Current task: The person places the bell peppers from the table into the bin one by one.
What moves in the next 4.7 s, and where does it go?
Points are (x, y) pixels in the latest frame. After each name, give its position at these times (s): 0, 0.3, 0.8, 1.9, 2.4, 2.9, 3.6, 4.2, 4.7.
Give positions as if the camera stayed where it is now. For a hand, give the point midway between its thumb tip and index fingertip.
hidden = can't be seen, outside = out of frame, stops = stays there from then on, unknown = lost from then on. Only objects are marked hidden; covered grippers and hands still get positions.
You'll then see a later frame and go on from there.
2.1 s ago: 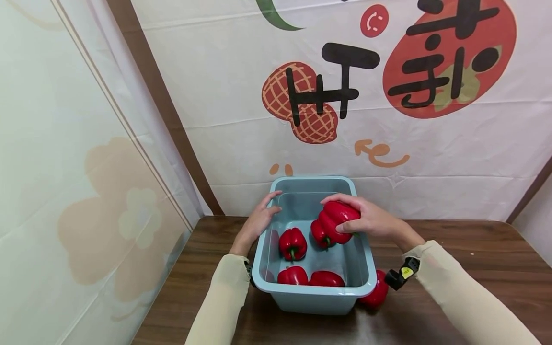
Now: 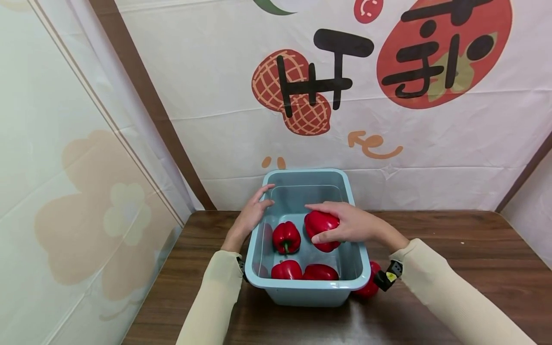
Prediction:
red bell pepper: (323, 230) (322, 231) (321, 233) (320, 235) (315, 251) stops
right hand: (300, 223) (299, 225) (298, 228) (296, 234) (297, 230) (302, 222) (323, 214) (351, 211) (367, 220)

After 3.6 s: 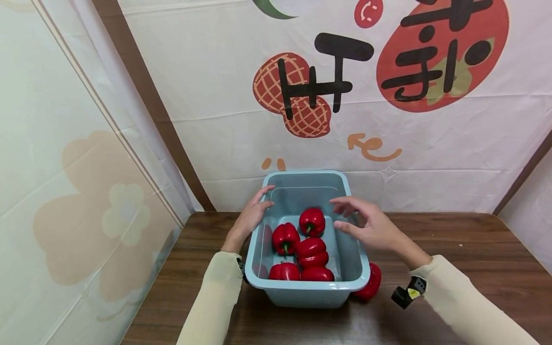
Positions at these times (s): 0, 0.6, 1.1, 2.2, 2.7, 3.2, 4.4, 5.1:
right hand: (323, 215) (350, 212) (366, 222) (360, 254) (354, 261) (352, 264) (355, 264) (354, 268)

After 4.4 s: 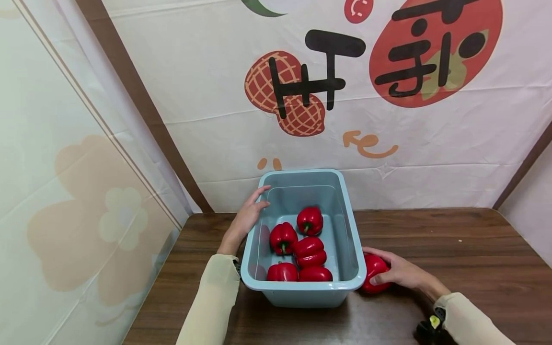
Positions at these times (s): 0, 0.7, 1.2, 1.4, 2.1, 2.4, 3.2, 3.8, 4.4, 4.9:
red bell pepper: (374, 274) (375, 275) (375, 274) (375, 272) (378, 266) (380, 262) (381, 258) (382, 253) (384, 247) (388, 241)
right hand: (352, 263) (352, 267) (352, 266) (352, 264) (356, 258) (359, 254) (361, 249) (364, 244) (367, 239) (370, 232)

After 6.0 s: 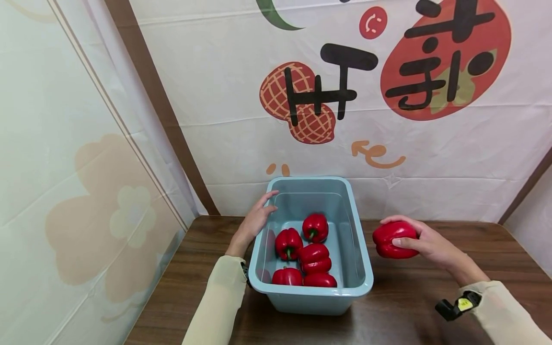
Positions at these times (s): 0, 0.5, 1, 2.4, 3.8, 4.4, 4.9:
red bell pepper: (395, 240) (393, 236) (393, 233) (383, 224) (364, 219) (358, 219) (351, 220)
right hand: (377, 231) (375, 228) (374, 225) (364, 217) (345, 215) (337, 215) (330, 217)

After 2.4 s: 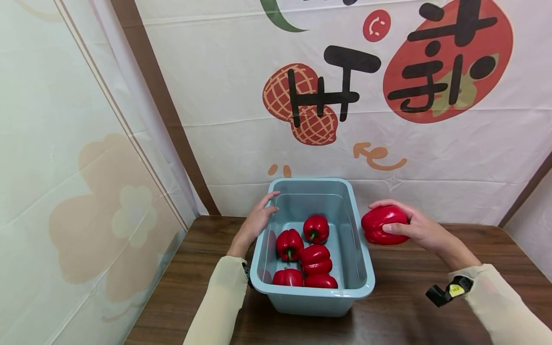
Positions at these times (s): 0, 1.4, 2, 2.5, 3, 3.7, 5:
red bell pepper: (385, 225) (366, 221) (360, 220) (353, 222) (346, 223) (336, 229) (335, 239)
right hand: (366, 218) (347, 216) (339, 216) (332, 218) (323, 219) (316, 227) (312, 235)

